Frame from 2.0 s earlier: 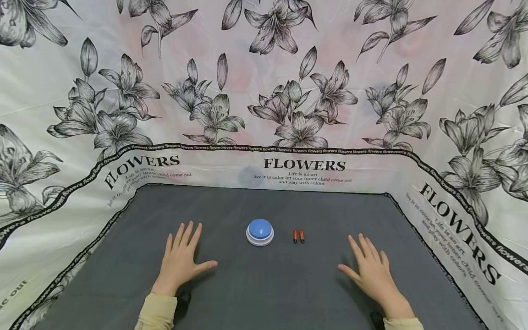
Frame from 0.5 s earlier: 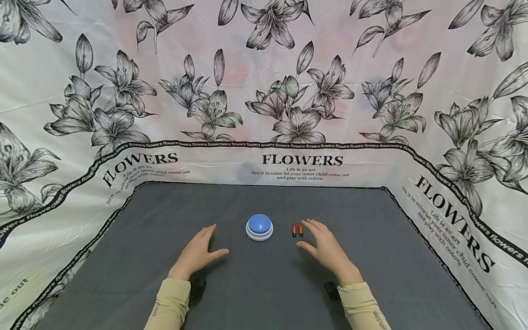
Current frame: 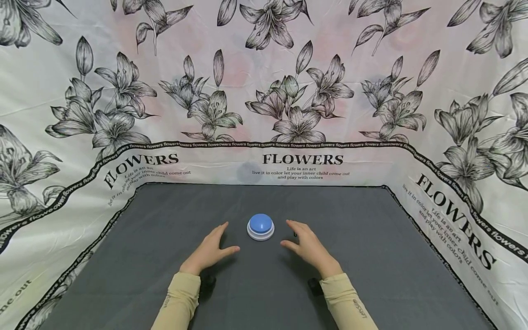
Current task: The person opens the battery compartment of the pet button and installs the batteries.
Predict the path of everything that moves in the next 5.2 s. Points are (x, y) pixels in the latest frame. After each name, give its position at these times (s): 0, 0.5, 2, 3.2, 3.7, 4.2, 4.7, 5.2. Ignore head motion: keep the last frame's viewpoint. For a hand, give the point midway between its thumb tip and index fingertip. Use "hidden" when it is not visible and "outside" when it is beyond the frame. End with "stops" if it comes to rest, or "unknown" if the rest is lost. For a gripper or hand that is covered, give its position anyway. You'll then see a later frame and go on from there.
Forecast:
white battery cover: hidden hidden hidden (260, 228) (259, 234) (258, 239) stops
left hand: (237, 234) (249, 229) (258, 226) (256, 215) (260, 226) stops
right hand: (288, 231) (276, 228) (271, 225) (274, 214) (274, 217) (272, 223) (272, 224) (264, 239)

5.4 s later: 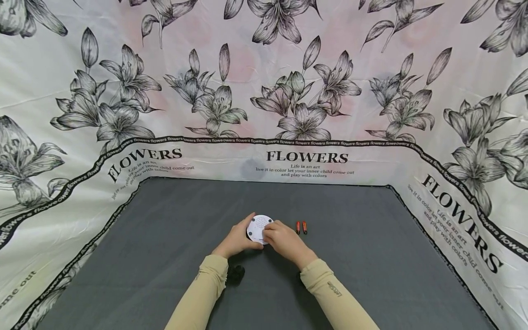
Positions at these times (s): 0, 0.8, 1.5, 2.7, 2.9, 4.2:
white battery cover: (260, 236) (258, 234) (257, 233) (260, 234) (260, 235) (337, 233)
right hand: (267, 237) (266, 237) (265, 238) (265, 237) (265, 237) (340, 233)

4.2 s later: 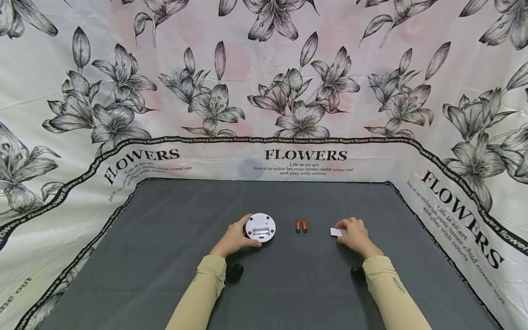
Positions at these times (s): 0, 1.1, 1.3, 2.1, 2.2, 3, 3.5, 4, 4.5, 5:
orange and black battery: (304, 226) (304, 226) (304, 226) (304, 225) (304, 225) (308, 222) (284, 212) (264, 228) stops
right hand: (340, 231) (330, 222) (321, 220) (308, 226) (308, 226) (312, 222) (289, 213) (271, 227) (268, 229) (273, 223)

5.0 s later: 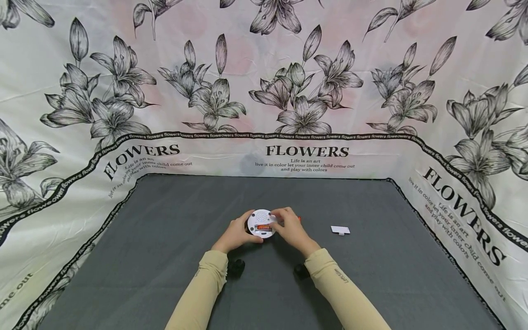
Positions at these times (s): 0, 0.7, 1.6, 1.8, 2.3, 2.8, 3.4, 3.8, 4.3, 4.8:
right hand: (274, 219) (276, 221) (276, 224) (276, 224) (276, 224) (279, 223) (302, 218) (303, 224) stops

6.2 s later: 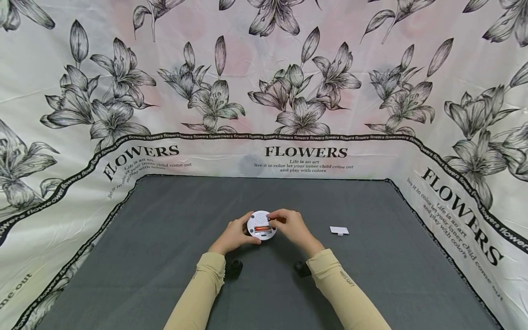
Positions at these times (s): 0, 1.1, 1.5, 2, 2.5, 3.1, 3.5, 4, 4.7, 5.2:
right hand: (272, 219) (262, 231) (269, 220) (270, 222) (270, 224) (272, 224) (273, 223) (305, 220) (343, 230) (342, 232)

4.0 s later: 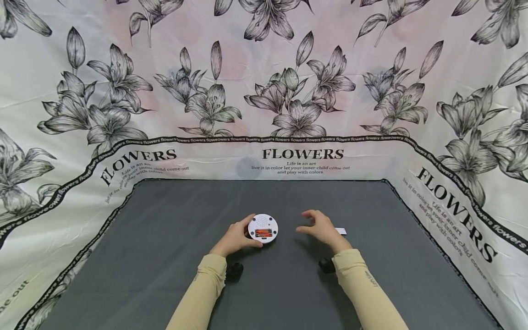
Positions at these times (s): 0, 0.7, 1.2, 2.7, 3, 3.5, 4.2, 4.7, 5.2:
white battery cover: (341, 231) (336, 230) (336, 231) (285, 227) (273, 229) (264, 234) stops
right hand: (303, 221) (340, 230) (340, 233) (289, 230) (276, 231) (268, 236) stops

